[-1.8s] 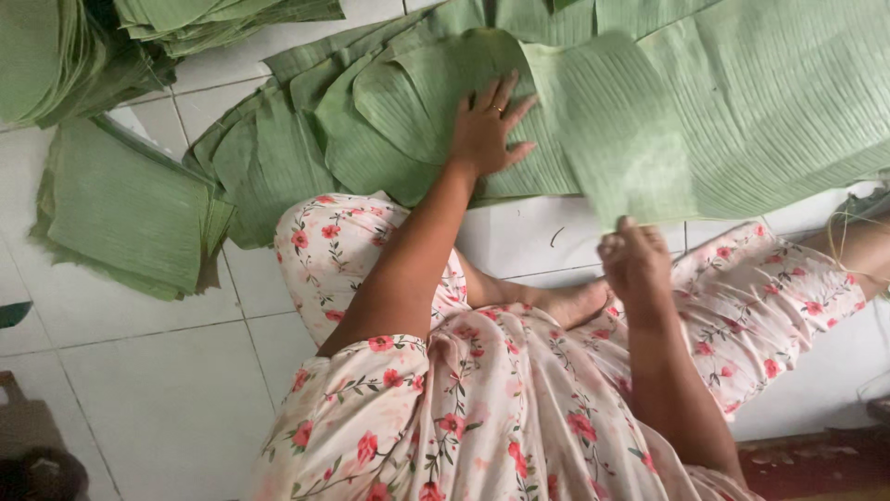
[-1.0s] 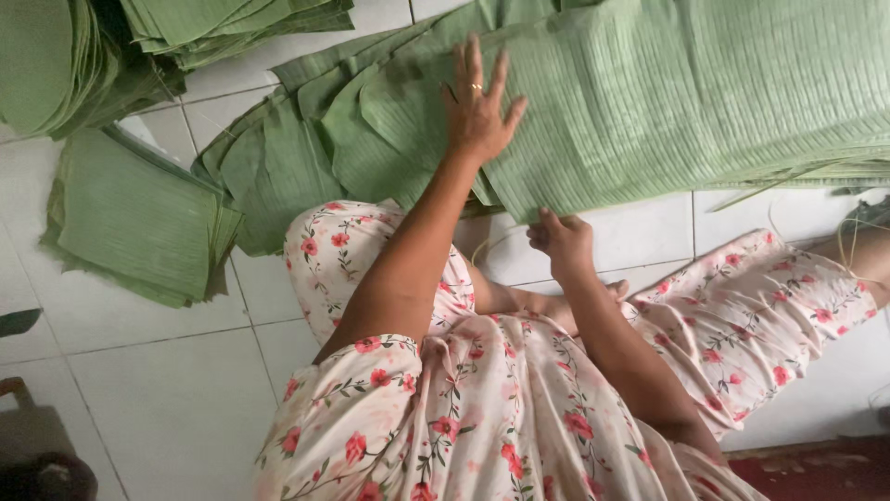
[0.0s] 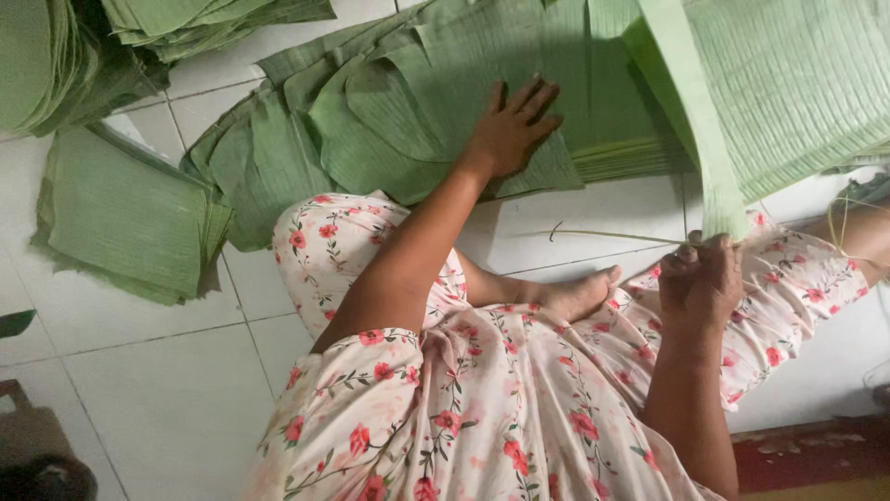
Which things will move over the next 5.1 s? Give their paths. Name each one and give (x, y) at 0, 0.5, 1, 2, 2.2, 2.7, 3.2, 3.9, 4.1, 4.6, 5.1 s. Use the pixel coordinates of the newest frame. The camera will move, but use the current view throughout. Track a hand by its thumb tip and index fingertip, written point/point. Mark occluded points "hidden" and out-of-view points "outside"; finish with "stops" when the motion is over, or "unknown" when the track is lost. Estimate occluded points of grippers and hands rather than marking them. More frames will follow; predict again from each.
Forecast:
long banana leaf: (779, 97) (674, 82) (646, 77) (775, 107) (751, 103) (653, 67) (666, 72) (780, 110) (689, 97) (658, 78) (642, 73)
rectangular banana leaf piece: (508, 90) (372, 88) (345, 92) stops
left hand: (531, 141)/(556, 119) (438, 117)/(437, 106) (529, 153)/(552, 130) (541, 152)/(554, 111) (531, 119)/(536, 70) (537, 143)/(554, 118) (540, 152)/(557, 123) (547, 150)/(559, 107) (509, 75)/(494, 26) (542, 152)/(563, 132) (543, 145)/(559, 115)
right hand: (726, 237)/(716, 239) (576, 212)/(571, 216) (534, 189)/(524, 189) (767, 251)/(749, 245) (686, 239)/(680, 239) (513, 194)/(504, 200) (607, 164)/(600, 166) (786, 260)/(765, 248) (616, 245)/(611, 252) (526, 204)/(513, 206) (603, 151)/(599, 156)

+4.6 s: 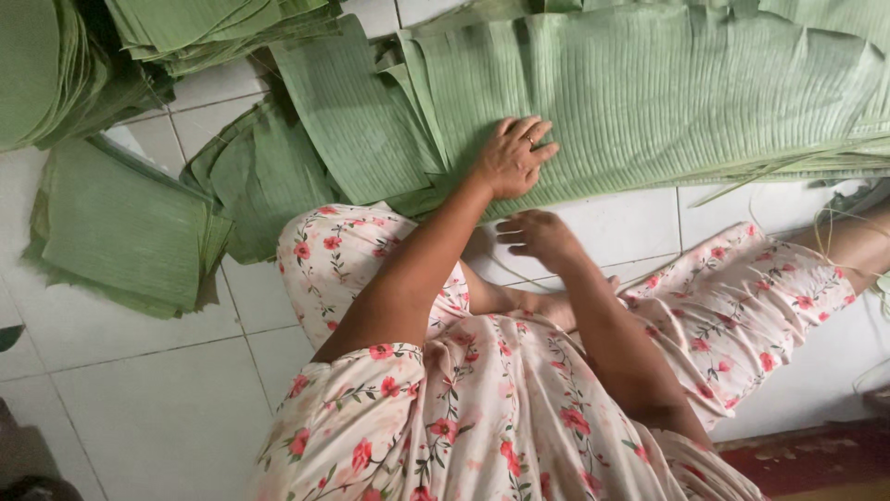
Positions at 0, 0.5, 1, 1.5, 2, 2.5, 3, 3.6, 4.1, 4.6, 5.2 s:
long banana leaf: (647, 97) (631, 93) (678, 105) (647, 139) (568, 99) (591, 87) (672, 182) (533, 128) (510, 119) (528, 127) (506, 139)
left hand: (537, 167)/(557, 148) (537, 161)/(553, 132) (540, 162)/(550, 131) (527, 116)/(534, 79) (540, 160)/(555, 138) (537, 162)/(548, 139) (538, 161)/(554, 129) (491, 81)/(479, 49) (531, 161)/(543, 137) (538, 164)/(549, 130) (535, 153)/(543, 114)
right hand: (522, 218)/(510, 220) (596, 166)/(592, 170) (601, 226)/(593, 229) (606, 258)/(597, 262) (534, 206)/(524, 206) (599, 168)/(595, 168) (697, 267)/(693, 266) (512, 210)/(508, 216) (584, 152)/(575, 150) (589, 165)/(586, 168) (880, 227)/(868, 209)

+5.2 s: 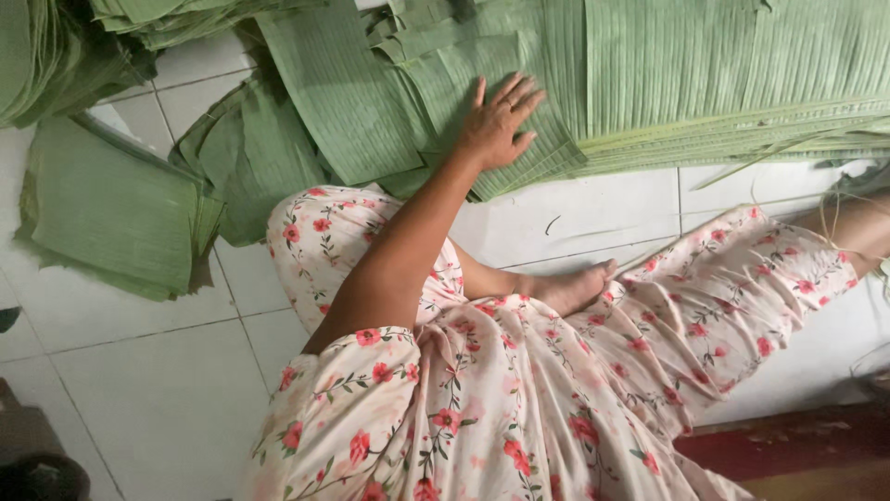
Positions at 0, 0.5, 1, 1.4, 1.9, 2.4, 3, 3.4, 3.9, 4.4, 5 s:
stack of square banana leaf pieces: hidden (502, 108) (515, 107) (537, 83) (44, 136) outside (95, 208) stops
rounded banana leaf tip: hidden hidden hidden hidden (448, 75) (437, 68) (520, 81) (670, 66) outside hidden hidden
rectangular banana leaf piece: (337, 90) (337, 90) (337, 90) (337, 90) (337, 90) (337, 90) (327, 88) (353, 84) (492, 47) (482, 55) (557, 56)
left hand: (530, 133)/(539, 92) (444, 125)/(427, 123) (462, 108)/(454, 106) (474, 149)/(479, 111) (36, 209)/outside (44, 254)/(6, 254) (304, 114)/(260, 97) (310, 90)/(314, 95) (446, 86)/(442, 75) (466, 100)/(465, 83) (507, 125)/(505, 110)
right hand: (881, 211)/(870, 192) (582, 129)/(590, 115) (561, 150)/(554, 146) (538, 174)/(529, 166) (497, 110)/(502, 94) (486, 115)/(492, 102) (586, 139)/(581, 124) (712, 153)/(716, 147) outside (616, 119)/(572, 118) (592, 174)/(585, 170)

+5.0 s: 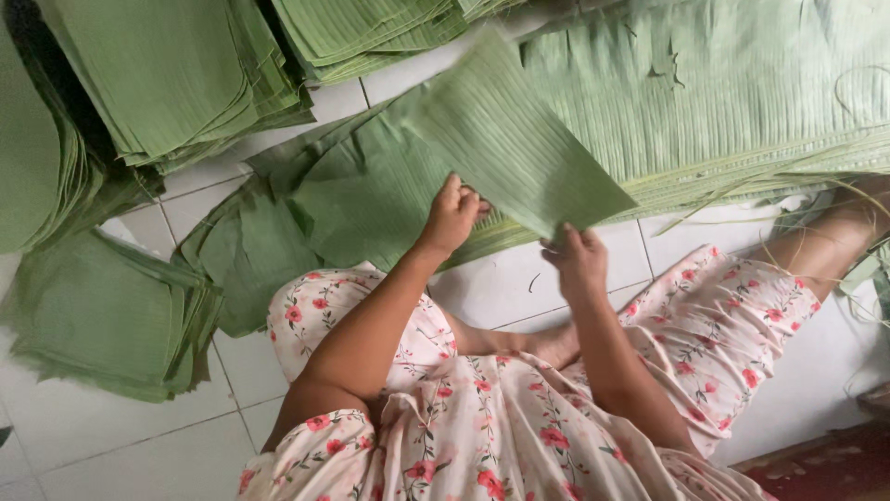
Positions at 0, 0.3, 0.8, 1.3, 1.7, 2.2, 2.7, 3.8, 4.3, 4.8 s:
rectangular banana leaf piece: (517, 139) (696, 140) outside hidden hidden hidden hidden hidden hidden hidden
long banana leaf with split edge: (640, 104) (640, 104) (640, 104) (640, 104) (594, 117) (622, 126) (604, 129) (616, 142) stops
left hand: (483, 199)/(479, 186) (483, 239)/(483, 221) (482, 242)/(484, 222) (480, 237)/(482, 233) (490, 223)/(491, 219) (498, 218)/(503, 197) (486, 208)/(488, 194) (442, 157)/(429, 132) (507, 206)/(513, 172) (512, 211)/(519, 177)
right hand: (567, 232)/(561, 229) (717, 216)/(717, 215) outside (605, 138)/(591, 146) (549, 185)/(548, 190) (610, 197)/(606, 203) (535, 207)/(536, 213) (538, 244)/(534, 253) (470, 269)/(467, 280) (572, 276)/(583, 260)

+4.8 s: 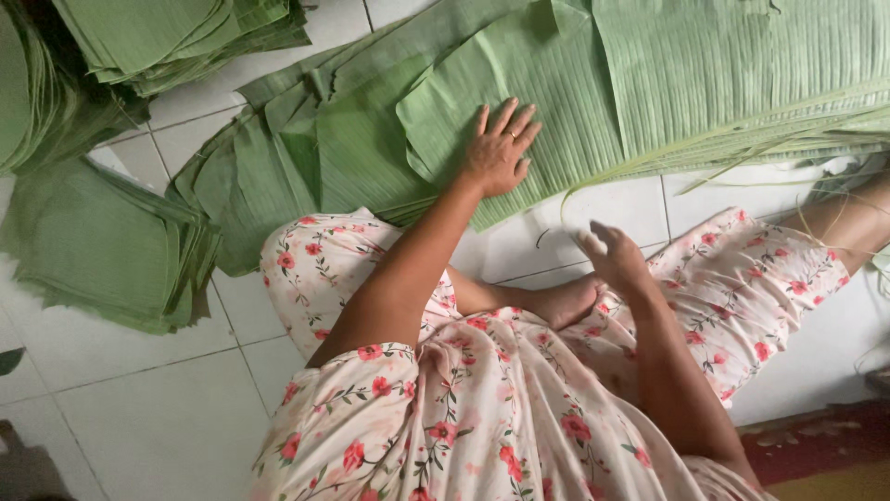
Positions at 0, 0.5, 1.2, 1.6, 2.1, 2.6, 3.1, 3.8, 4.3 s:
long banana leaf with split edge: (640, 90) (643, 91) (646, 93) (698, 88) (684, 88) (640, 71) (634, 85) (632, 82) (626, 78)
bunch of banana leaf offcuts: hidden hidden hidden (455, 124) (455, 124) (371, 101) (326, 131) stops
thin leaf midrib strip: hidden hidden hidden hidden (521, 266) (521, 231) (461, 249) (591, 224) (591, 224)
left hand: (524, 162)/(535, 124) (530, 175)/(548, 154) (537, 176)/(553, 156) (539, 178)/(551, 133) (520, 112)/(520, 115) (351, 73)/(333, 87) (518, 142)/(540, 109) (520, 160)/(535, 121) (538, 164)/(555, 136)
right hand: (582, 235)/(595, 219) (598, 171)/(596, 171) (583, 173)/(584, 171) (660, 205)/(666, 199) (542, 217)/(538, 219) (515, 251)/(500, 253) (476, 280)/(475, 273) (619, 253)/(641, 218) (589, 149)/(585, 157)

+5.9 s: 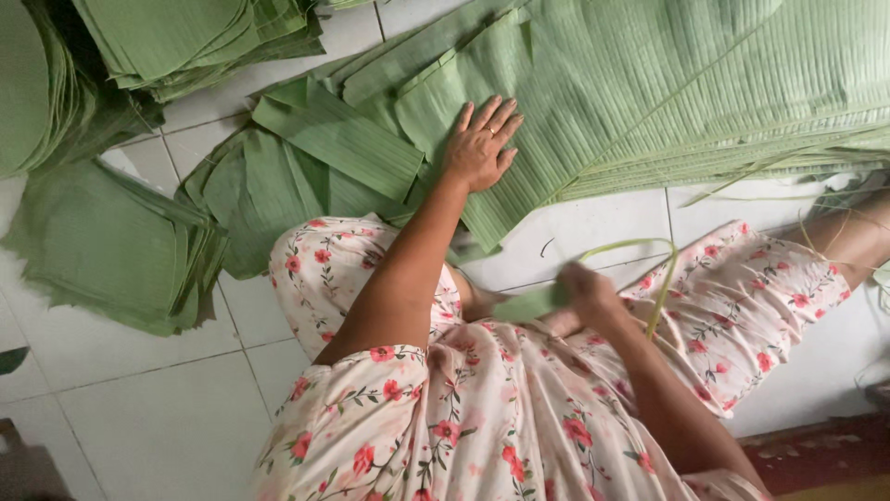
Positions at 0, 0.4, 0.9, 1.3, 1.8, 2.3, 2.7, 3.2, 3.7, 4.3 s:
long banana leaf with split edge: (598, 90) (588, 98) (640, 83) (620, 167) (587, 129) (582, 132) (582, 131) (642, 134) (620, 149) (495, 170)
thin leaf midrib strip: (654, 244) (685, 222) stops
narrow banana leaf scrap: (526, 303) (581, 320) (581, 320) hidden hidden hidden hidden hidden hidden hidden
left hand: (512, 151)/(517, 114) (533, 175)/(553, 149) (541, 183)/(556, 152) (511, 135)/(510, 74) (540, 173)/(559, 139) (538, 175)/(554, 144) (551, 191)/(570, 176) (558, 194)/(576, 167) (530, 131)/(530, 98) (528, 168)/(537, 128)
right hand: (564, 284)/(566, 275) (619, 185)/(631, 162) (595, 176)/(593, 184) (606, 297)/(600, 297) (496, 246)/(495, 249) (592, 321)/(588, 318) (614, 206)/(608, 202) (675, 208)/(670, 205) (570, 249)/(565, 250) (521, 266)/(526, 271)

